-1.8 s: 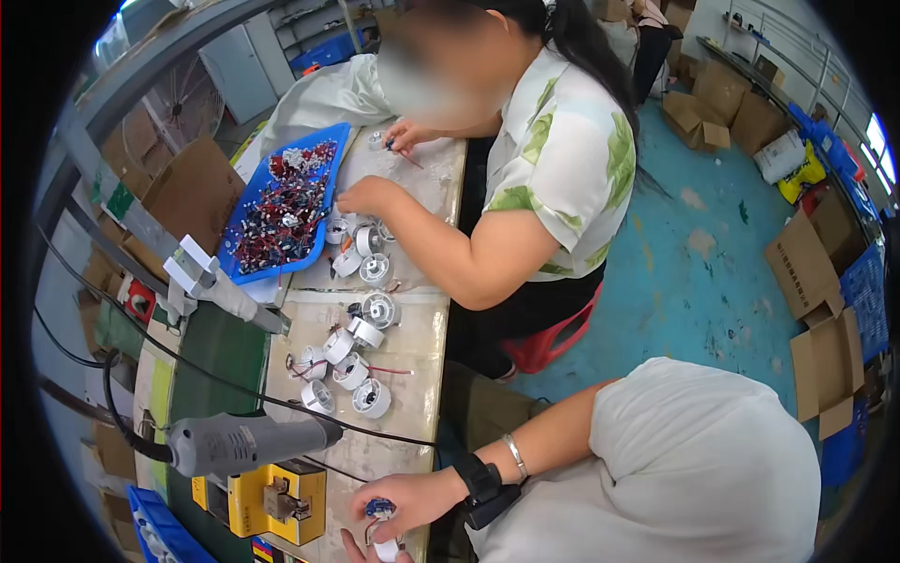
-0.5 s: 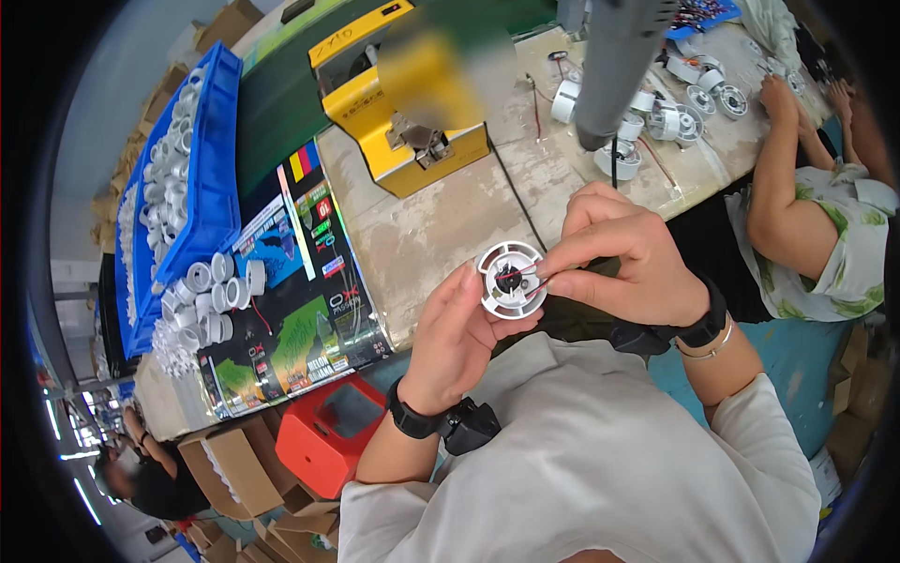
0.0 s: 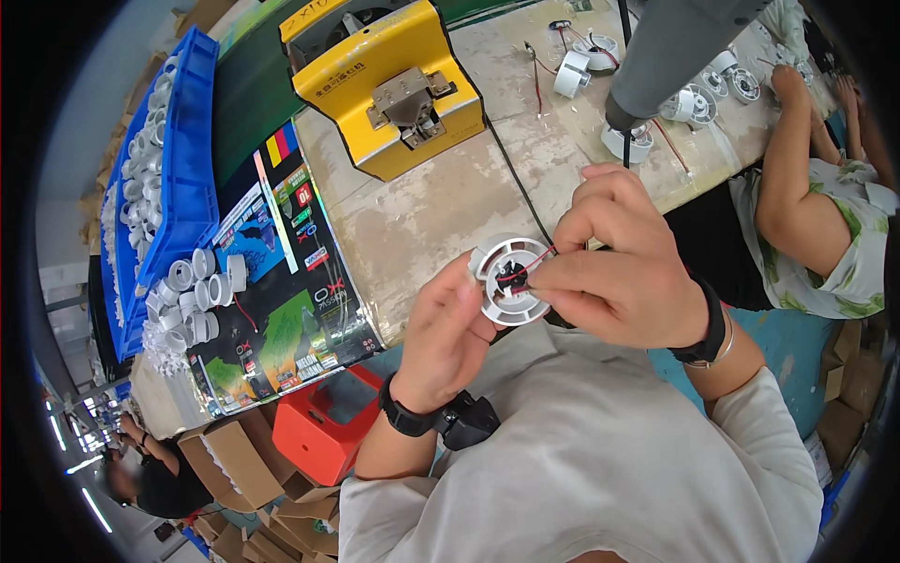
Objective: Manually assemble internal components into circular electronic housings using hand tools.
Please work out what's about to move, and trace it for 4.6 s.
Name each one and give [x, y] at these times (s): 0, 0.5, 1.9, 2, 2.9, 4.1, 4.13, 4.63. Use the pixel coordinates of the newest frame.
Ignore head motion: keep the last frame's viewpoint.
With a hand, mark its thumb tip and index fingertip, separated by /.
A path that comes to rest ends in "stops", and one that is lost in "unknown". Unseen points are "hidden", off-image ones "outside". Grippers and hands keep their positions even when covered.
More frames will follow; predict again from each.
white round housing with wired blue circuit board: [513, 279] [521, 262] [475, 268] [487, 264] [515, 277] [511, 245] [512, 245] [527, 243]
left hand: [454, 265]/[510, 244] [494, 290]/[511, 229] [453, 321]/[445, 232] [455, 305]/[457, 228] [468, 294]/[499, 236] [474, 241]/[508, 233] [473, 242]/[507, 233] [491, 236]/[524, 232]
right hand: [554, 292]/[562, 284] [567, 283]/[574, 269] [607, 343]/[604, 325] [602, 291]/[595, 261] [563, 308]/[553, 290] [559, 285]/[546, 258] [563, 284]/[548, 256] [565, 267]/[549, 235]

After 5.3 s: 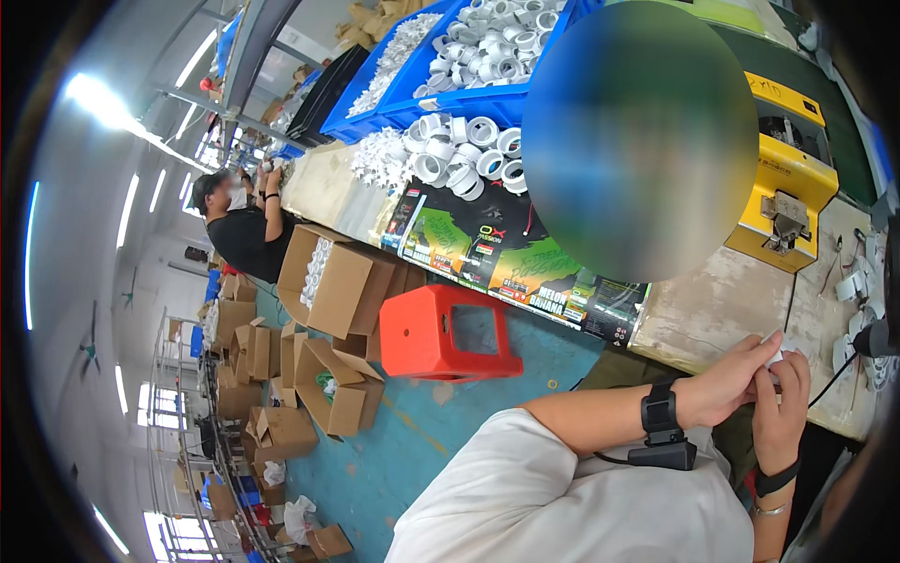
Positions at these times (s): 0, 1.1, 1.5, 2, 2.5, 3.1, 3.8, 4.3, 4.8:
white round housing with wired blue circuit board: [778, 352] [786, 365] [786, 369] [779, 385] [782, 385] [778, 375] [781, 360] [776, 334] [786, 340]
left hand: [778, 332]/[781, 356] [778, 359]/[789, 357] [773, 382]/[784, 341] [771, 394]/[781, 348] [781, 390]/[792, 341] [763, 401]/[787, 337] [765, 391]/[789, 330] [771, 365]/[786, 305] [772, 351]/[780, 292]
right hand: [763, 387]/[767, 370] [751, 441]/[761, 425] [765, 436]/[791, 410] [766, 444]/[778, 429] [738, 459]/[763, 434] [778, 418]/[791, 400] [779, 393]/[793, 377] [805, 399]/[816, 390] [780, 405]/[813, 377]

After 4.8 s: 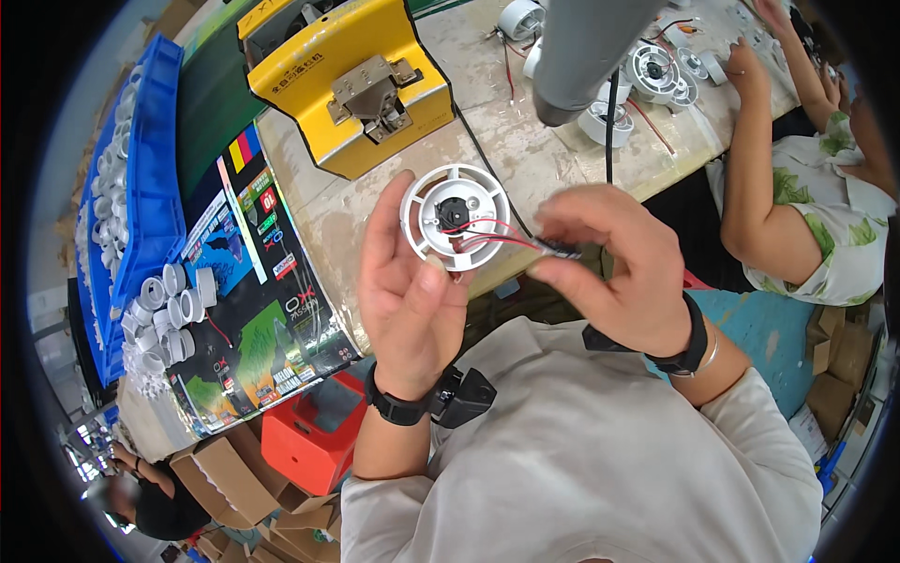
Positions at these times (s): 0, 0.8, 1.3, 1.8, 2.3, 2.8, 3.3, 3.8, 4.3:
white round housing with wired blue circuit board: [454, 217] [516, 254] [509, 244] [517, 249] [520, 250] [522, 244] [502, 239] [512, 246] [518, 251]
left hand: [433, 261]/[409, 173] [498, 253]/[504, 201] [514, 258]/[492, 193] [531, 275]/[502, 198] [533, 276]/[503, 195] [522, 261]/[506, 198] [513, 261]/[488, 195] [532, 283]/[490, 193] [536, 281]/[500, 196]
right hand: [536, 277]/[545, 210] [568, 310]/[554, 289] [563, 276]/[556, 254] [571, 258]/[557, 230] [566, 272]/[555, 235] [555, 229]/[548, 200] [570, 225]/[554, 206] [562, 245]/[547, 219] [552, 253]/[533, 233]

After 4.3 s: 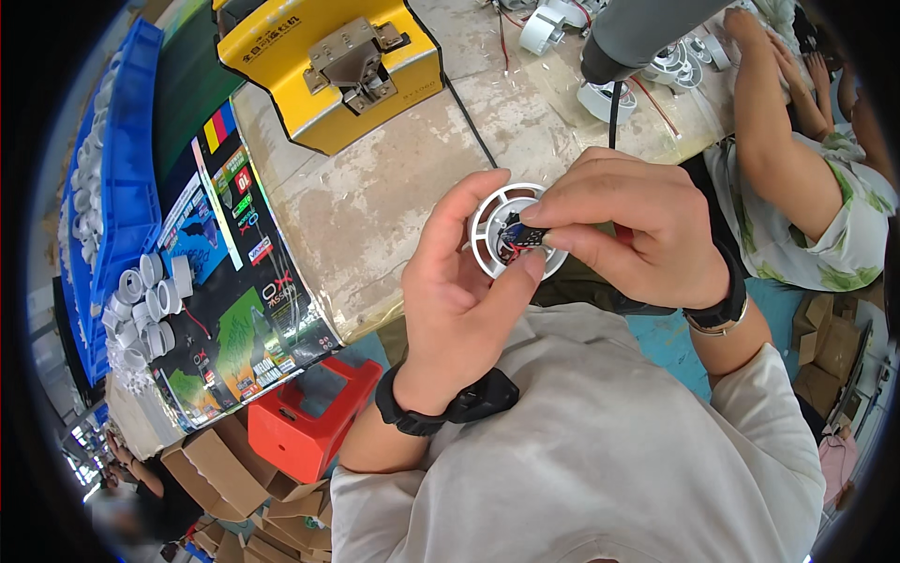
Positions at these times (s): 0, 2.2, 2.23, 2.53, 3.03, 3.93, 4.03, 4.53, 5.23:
white round housing with wired blue circuit board: [516, 232] [515, 230] [515, 230] [522, 234] [528, 239] [531, 232] [532, 231] [513, 232] [454, 236]
grey electric screwdriver: [640, 31] [640, 31] [640, 31] [640, 31] [640, 31] [640, 31] [640, 31] [640, 31] outside
left hand: [535, 266]/[496, 170] [512, 248]/[479, 165] [508, 246]/[477, 167] [520, 250]/[490, 171] [509, 269]/[484, 171] [499, 273]/[473, 166] [502, 267]/[472, 165] [500, 234]/[479, 171] [441, 236]/[420, 181]
right hand: [555, 235]/[536, 213] [544, 250]/[529, 208] [543, 255]/[525, 211] [551, 263]/[544, 210] [543, 272]/[551, 229] [532, 276]/[554, 223] [532, 276]/[553, 223] [555, 258]/[533, 214] unknown

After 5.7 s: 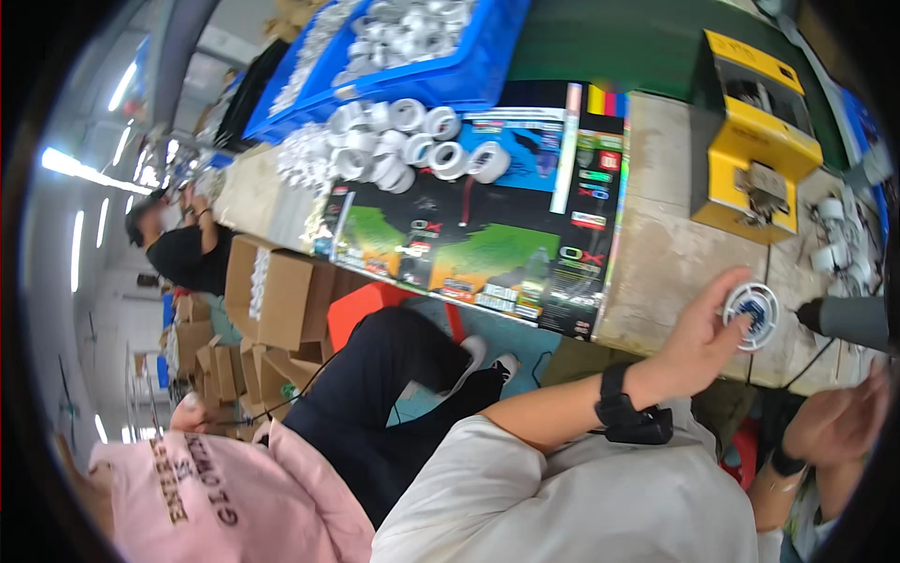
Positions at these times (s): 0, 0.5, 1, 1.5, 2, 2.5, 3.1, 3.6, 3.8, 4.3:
white round housing with wired blue circuit board: [750, 315] [753, 336] [748, 337] [748, 337] [719, 295] [701, 287] [704, 294] [706, 294] [701, 289] [704, 278]
grey electric screwdriver: [851, 318] [851, 318] [851, 318] [851, 318] [884, 270] [843, 181] [859, 203] [847, 182] [773, 162] [854, 260]
left hand: [741, 322]/[742, 270] [744, 348]/[751, 293] [744, 343]/[748, 292] [744, 339]/[747, 291] [721, 295]/[721, 260] [699, 285]/[700, 254] [704, 292]/[703, 258] [703, 292]/[704, 258] [701, 288]/[701, 255] [702, 275]/[700, 250]
right hand: [837, 370]/[852, 348] [755, 362]/[768, 340] stops

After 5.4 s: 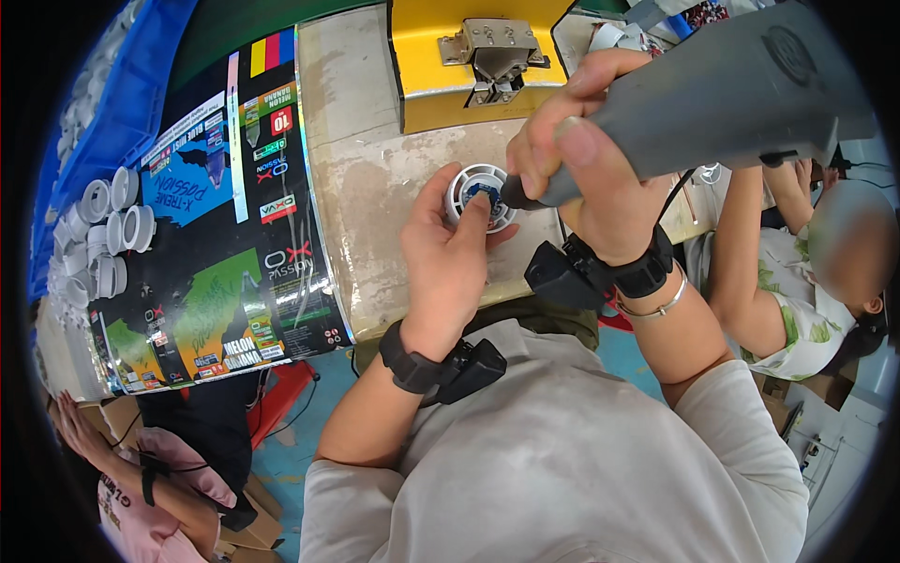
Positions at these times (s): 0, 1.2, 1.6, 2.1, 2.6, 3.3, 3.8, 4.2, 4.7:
white round housing with wired blue circuit board: [481, 198] hidden [203, 212] stops
grey electric screwdriver: [689, 110] [748, 115] stops
white round housing with wired blue circuit board: hidden [714, 163] [714, 346] [589, 322] [591, 321] [587, 322] [606, 300] [612, 303] [633, 295]
left hand: [481, 195]/[467, 168] [236, 205]/[212, 163] [585, 392]/[604, 323] [569, 314]/[568, 272] [581, 323]/[579, 281] [592, 323]/[587, 273] [572, 323]/[594, 266] [591, 331]/[593, 256] [595, 336]/[591, 231]
right hand: [551, 131]/[578, 73] [701, 177]/[735, 156] [696, 380]/[746, 310] [581, 353]/[623, 303] [582, 351]/[627, 300] [582, 351]/[630, 302] [602, 346]/[631, 279] [618, 321]/[642, 267] [689, 348]/[688, 337]

